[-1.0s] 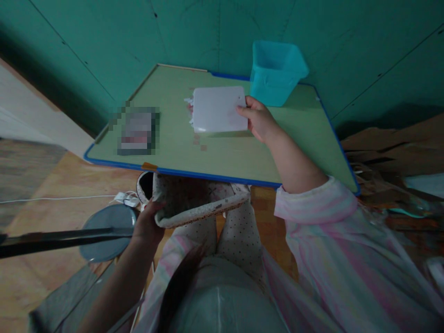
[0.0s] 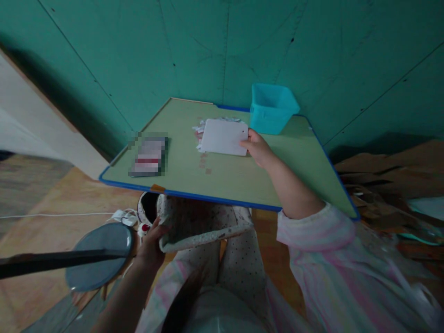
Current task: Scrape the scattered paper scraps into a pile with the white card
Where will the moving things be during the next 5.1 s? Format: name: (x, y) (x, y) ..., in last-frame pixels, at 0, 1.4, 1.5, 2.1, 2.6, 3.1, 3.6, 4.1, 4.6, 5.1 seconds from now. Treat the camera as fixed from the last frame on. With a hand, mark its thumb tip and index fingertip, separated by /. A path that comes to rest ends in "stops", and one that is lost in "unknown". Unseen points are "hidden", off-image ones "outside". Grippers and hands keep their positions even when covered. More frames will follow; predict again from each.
white plastic card: (225, 137) (218, 147) (218, 147) (220, 142) (221, 139) (213, 155) (211, 161) (208, 166) (207, 172) (208, 176)
floral fabric-lined basket: hidden (196, 213) (197, 213) (201, 216) (206, 221) (213, 223) stops
small pink paper scrap: (205, 166) (205, 166) (205, 166) (205, 166) (205, 166) (202, 179) (198, 189) (197, 190) stops
right hand: (240, 144)/(237, 132) (234, 152)/(230, 142) (234, 152)/(230, 142) (236, 149)/(233, 137) (239, 150)/(237, 133) (233, 162)/(226, 145) (228, 167)/(221, 151) (226, 171)/(218, 156) (227, 177)/(221, 167) (229, 183)/(218, 174)

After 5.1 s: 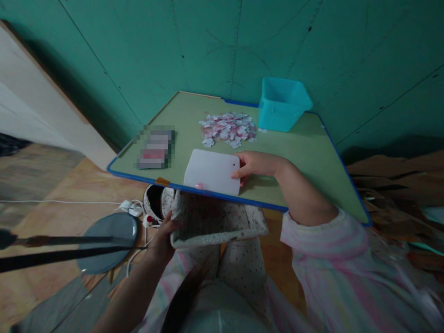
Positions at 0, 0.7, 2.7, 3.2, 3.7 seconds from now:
white plastic card: (213, 172) (214, 149) (249, 110) (241, 126) (243, 128)
floral fabric-lined basket: (216, 219) (216, 219) (220, 220) (224, 220) (229, 224)
left hand: (182, 222)/(187, 209) (182, 224)/(186, 210) (183, 210)/(183, 204) (189, 213)/(187, 205) (187, 216)/(184, 207)
right hand: (233, 179)/(222, 170) (233, 162)/(228, 152) (265, 114)/(265, 109) (253, 130)/(252, 129) (256, 130)/(255, 131)

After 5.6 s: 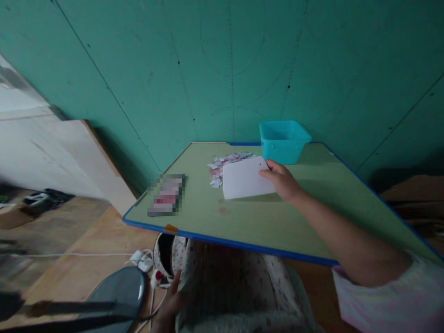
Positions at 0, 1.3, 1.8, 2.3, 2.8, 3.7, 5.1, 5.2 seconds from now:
white plastic card: (247, 178) (250, 180) (238, 177) (234, 182) (233, 181) (225, 209) (243, 190) (241, 192)
right hand: (259, 172)/(256, 170) (262, 171)/(260, 170) (250, 177)/(249, 171) (248, 184)/(245, 179) (246, 186)/(243, 180) (243, 206)/(234, 207) (251, 188)/(247, 181) (250, 189)/(246, 182)

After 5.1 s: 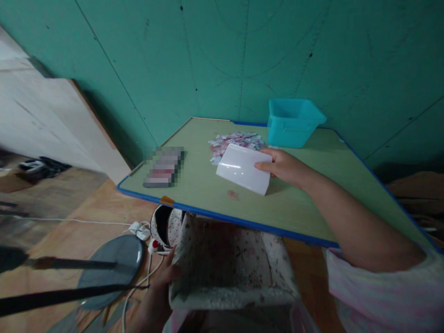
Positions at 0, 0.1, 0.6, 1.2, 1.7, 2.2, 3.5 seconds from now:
white plastic card: (245, 168) (243, 170) (236, 178) (237, 177) (229, 188) (229, 190) (261, 146)
small pink paper scrap: (233, 195) (233, 195) (230, 199) (227, 203) (225, 209) (229, 219) hidden
left hand: (184, 271)/(185, 239) (181, 269)/(184, 241) (172, 265)/(176, 239) (177, 267)/(184, 239) (178, 267)/(184, 240) (180, 267)/(185, 237) (184, 267)/(185, 239)
right hand: (254, 166)/(251, 160) (253, 167)/(249, 161) (247, 175)/(242, 169) (247, 175)/(243, 170) (241, 184)/(240, 182) (241, 187)/(239, 185) (277, 132)/(271, 131)

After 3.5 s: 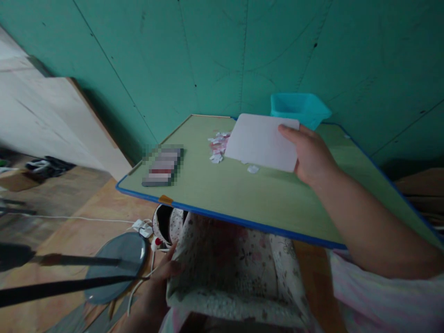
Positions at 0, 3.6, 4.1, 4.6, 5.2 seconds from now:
white plastic card: (262, 142) (269, 146) (249, 159) (249, 157) (241, 163)
floral fabric-lined basket: (236, 270) (244, 266) stops
left hand: (183, 267)/(185, 238) (194, 265)/(194, 247) (192, 264)/(191, 249) (192, 267)/(199, 245) (193, 267)/(197, 243)
right hand: (279, 128)/(272, 127) (279, 141)/(275, 140) (262, 154)/(253, 148) (261, 153)/(253, 146) (252, 159)/(246, 155)

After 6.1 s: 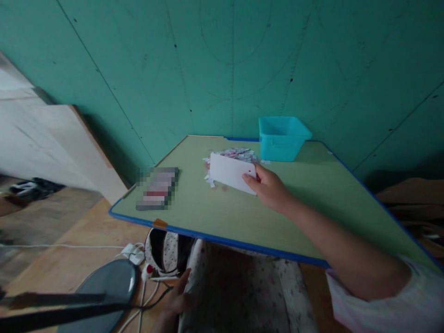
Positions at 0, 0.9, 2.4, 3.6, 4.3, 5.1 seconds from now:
white plastic card: (233, 173) (252, 170) (236, 181) (223, 195) (220, 202) (219, 202)
floral fabric-lined basket: (246, 292) (242, 292) (240, 296) (227, 292) (225, 292) (230, 296)
small pink paper scrap: hidden (209, 216) (209, 216) (211, 228) (207, 236) hidden
left hand: (188, 297)/(188, 280) (186, 295)/(186, 278) (188, 297)/(183, 279) (169, 299)/(172, 272) (165, 304)/(169, 271) (174, 298)/(177, 267)
right hand: (244, 175)/(240, 171) (261, 165)/(256, 162) (248, 182)/(245, 177) (236, 197)/(231, 188) (235, 203)/(230, 195) (232, 205)/(228, 197)

